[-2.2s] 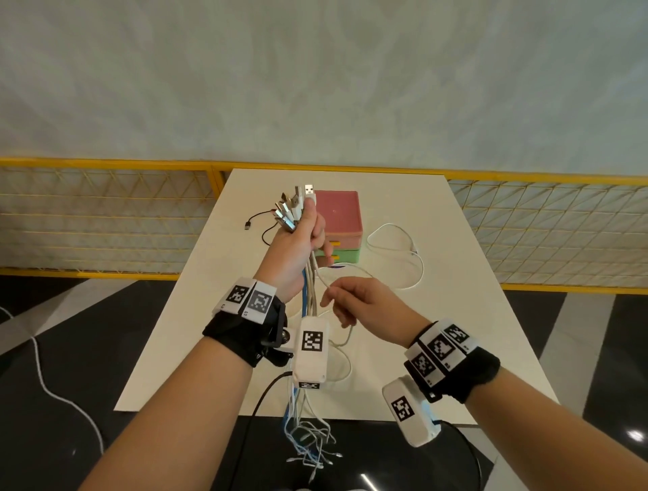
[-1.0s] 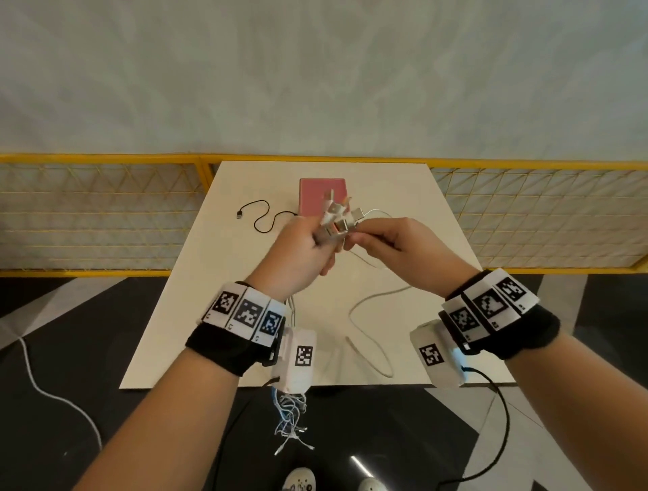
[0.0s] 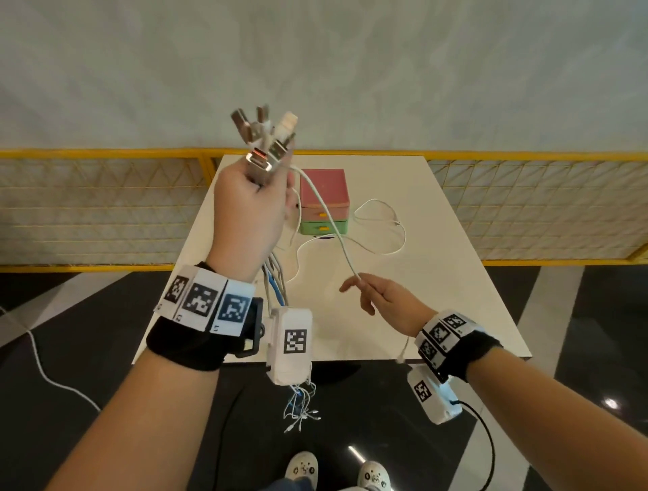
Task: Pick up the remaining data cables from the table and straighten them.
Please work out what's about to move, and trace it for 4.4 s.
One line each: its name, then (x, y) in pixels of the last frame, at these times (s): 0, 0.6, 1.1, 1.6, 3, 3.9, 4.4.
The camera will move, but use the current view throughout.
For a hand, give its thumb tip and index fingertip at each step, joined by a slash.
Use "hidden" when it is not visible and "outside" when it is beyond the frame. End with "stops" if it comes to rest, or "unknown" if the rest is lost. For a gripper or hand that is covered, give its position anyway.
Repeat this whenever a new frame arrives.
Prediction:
bundle of white and blue data cables: (275, 281) (281, 299) (272, 296) (267, 290) (360, 323) (315, 240) (250, 269)
white data cable: (341, 243) (323, 294) (372, 303) (404, 296) hidden hidden hidden
white data cable: (392, 252) (392, 252) (392, 252) (392, 252) (392, 252) (392, 252) (374, 226)
left hand: (289, 142)/(293, 175) (345, 213)/(329, 246) (331, 200)/(320, 234) (309, 177)/(300, 230) (378, 203)/(386, 190) (274, 123)/(277, 160) (248, 190)/(242, 212)
right hand: (358, 280)/(342, 291) (332, 263)/(339, 243) (351, 252)/(348, 261) (371, 277)/(362, 283) (337, 255)/(342, 273) (315, 259)/(319, 265) (301, 291)/(292, 285)

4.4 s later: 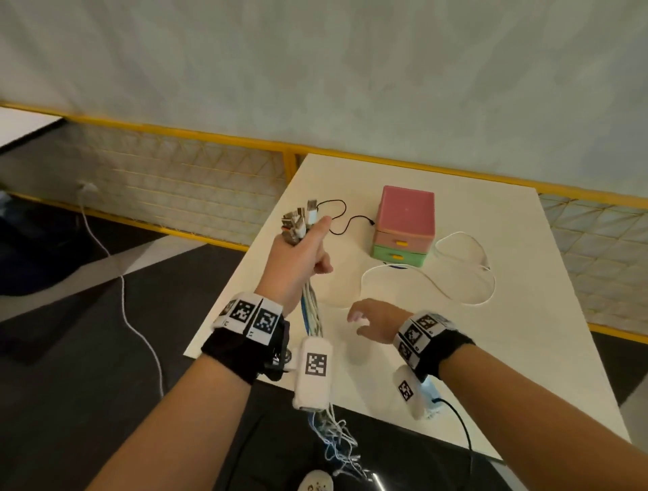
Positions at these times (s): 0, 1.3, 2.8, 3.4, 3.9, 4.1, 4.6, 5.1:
bundle of white and blue data cables: (311, 312) (368, 333) (365, 362) (369, 378) (427, 411) (432, 390) (405, 312) (425, 362)
white data cable: (476, 304) (495, 318) (546, 373) outside hidden hidden hidden hidden
left hand: (327, 220)/(316, 247) (408, 240)/(401, 277) (462, 250)/(447, 276) (454, 243)/(421, 308) (497, 261)/(486, 298) (448, 232)/(431, 293) (416, 146)/(409, 211) (443, 240)/(443, 254)
right hand: (359, 330)/(350, 318) (397, 285)/(393, 308) (521, 287)/(496, 309) (459, 407)/(476, 436) (411, 329)/(410, 344) (411, 323)/(408, 319) (409, 393)/(412, 387) (406, 327)/(400, 330)

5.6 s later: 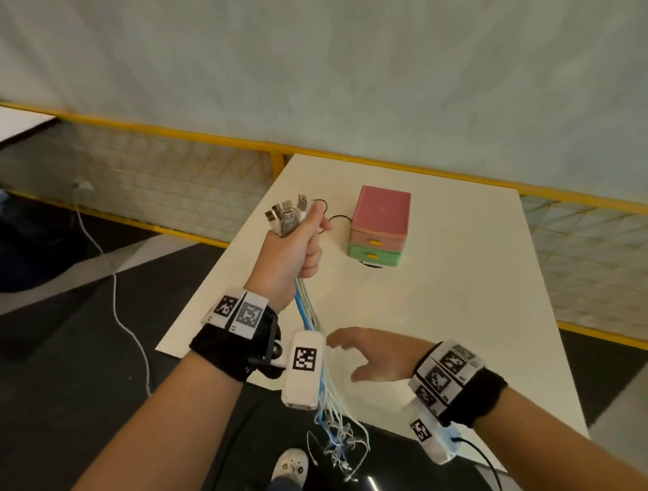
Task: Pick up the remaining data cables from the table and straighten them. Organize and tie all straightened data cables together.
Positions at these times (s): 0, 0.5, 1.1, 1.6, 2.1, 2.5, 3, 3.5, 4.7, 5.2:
bundle of white and blue data cables: (307, 314) (266, 265) (265, 264) (275, 260) (285, 272) (317, 276) (372, 343) (357, 355) (384, 451) (374, 423)
short black data cable: (334, 217) (334, 217) (302, 244) (303, 238) (323, 249) (363, 281) (395, 318) (391, 344) (359, 435) (347, 421)
left hand: (319, 204)/(327, 228) (282, 200)/(273, 216) (281, 204)/(287, 215) (291, 204)/(298, 207) (311, 187)/(327, 187) (339, 174)/(352, 176) (414, 174)/(426, 212) (427, 243)/(430, 271) (449, 300)/(427, 338) (432, 270)/(392, 301)
right hand: (348, 374)/(327, 341) (313, 234)/(312, 228) (311, 243)/(299, 234) (292, 259)/(290, 253) (319, 247)/(311, 260) (368, 291)/(359, 307) (405, 337)/(396, 348) (361, 325)/(361, 263) (373, 346)/(391, 374) (358, 345)/(369, 363)

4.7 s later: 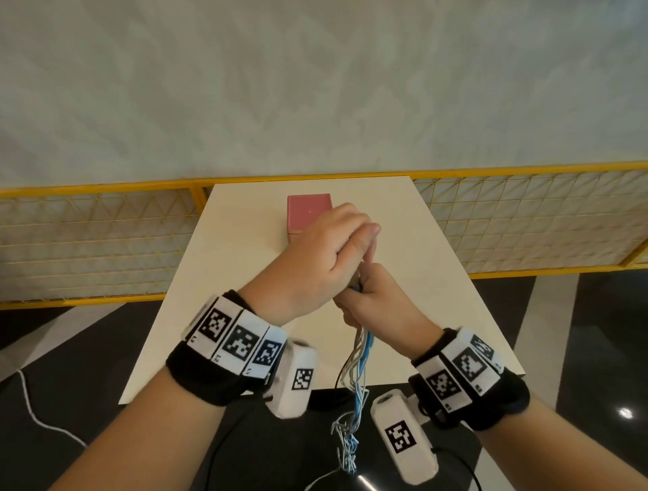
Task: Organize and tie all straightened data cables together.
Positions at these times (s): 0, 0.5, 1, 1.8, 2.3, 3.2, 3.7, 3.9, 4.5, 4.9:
bundle of white and blue data cables: (360, 349) (348, 335) (374, 351) (343, 288) (342, 287) (347, 292) (339, 252) (334, 252) (319, 256) (332, 248)
short black data cable: (342, 370) (329, 366) (336, 327) (343, 283) (331, 266) (338, 269) (342, 271) (334, 267) (302, 285) (283, 296)
left hand: (370, 228)/(365, 260) (356, 217)/(336, 245) (380, 265)/(366, 282) (348, 247)/(321, 282) (324, 228)/(327, 239) (359, 298)/(357, 287) (329, 245)/(337, 250) (316, 241)/(327, 255) (346, 262)/(344, 246) (340, 241)/(333, 254)
right hand: (333, 291)/(350, 298) (322, 289)/(333, 295) (347, 291)/(355, 301) (346, 297)/(347, 307) (354, 313)/(358, 302) (359, 287)/(353, 277) (352, 287)/(359, 289) (344, 287)/(349, 285) (333, 256)/(314, 246) (352, 254)/(350, 244)

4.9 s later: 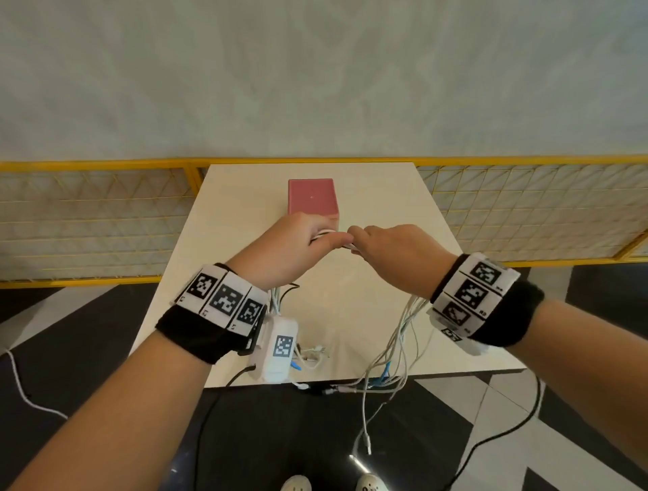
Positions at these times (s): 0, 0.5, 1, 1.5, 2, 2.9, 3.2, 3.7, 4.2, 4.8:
bundle of white and blue data cables: (342, 239) (356, 226) (365, 190) (322, 86) (299, 101) (354, 219) (386, 219) (356, 222) (354, 225) (337, 245)
short black data cable: (289, 290) (317, 295) (323, 292) (320, 221) (298, 236) (345, 231) (341, 271) (393, 271) (394, 289) (367, 305)
left hand: (353, 233)/(343, 246) (361, 232)/(347, 249) (354, 187)/(351, 216) (294, 77)/(299, 116) (277, 108)/(279, 140) (326, 234)/(318, 248) (336, 222)/(337, 228) (326, 228)/(324, 233) (329, 228)/(325, 231) (327, 246)/(318, 242)
right hand: (362, 246)/(360, 235) (355, 228)/(343, 217) (356, 193)/(355, 172) (358, 239)/(364, 238) (383, 196)/(372, 175) (387, 218)/(382, 217) (339, 247)/(326, 209) (363, 234)/(362, 210) (366, 233)/(364, 229) (343, 244)/(341, 243)

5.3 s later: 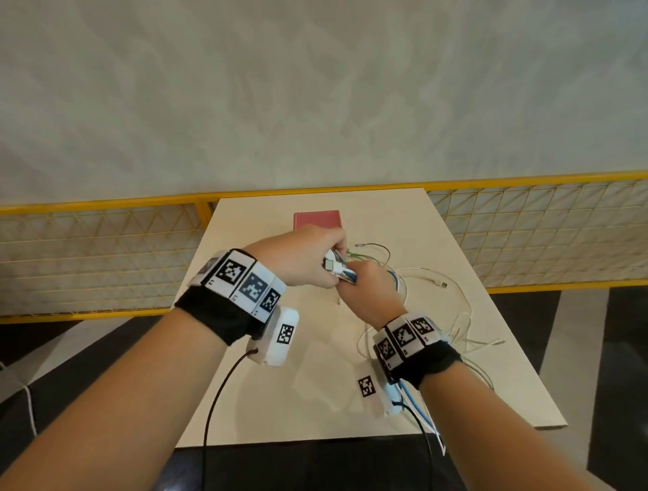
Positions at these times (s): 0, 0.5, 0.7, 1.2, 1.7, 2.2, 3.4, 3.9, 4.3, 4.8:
bundle of white and blue data cables: (370, 283) (398, 301) (397, 303) (405, 305) (370, 345) (359, 338) (340, 253) (347, 251) (343, 212) (334, 211)
short black data cable: (359, 343) (341, 328) (344, 332) (351, 336) (344, 337) (340, 335) (340, 259) (356, 294) (370, 326) (358, 324)
left hand: (337, 279)/(344, 258) (373, 230)/(387, 255) (347, 208)/(378, 230) (408, 256)/(410, 259) (386, 250)/(379, 266) (364, 241)/(348, 268) (322, 265)/(300, 270) (348, 255)/(348, 275) (322, 203)/(320, 228) (349, 215)/(336, 236)
right hand: (339, 279)/(345, 286) (347, 283)/(348, 287) (344, 276)/(336, 286) (347, 279)/(345, 269) (335, 286)/(373, 235) (331, 291)/(336, 250) (353, 259)/(353, 273) (350, 254)/(354, 264) (344, 245)/(338, 255) (307, 270)/(312, 239)

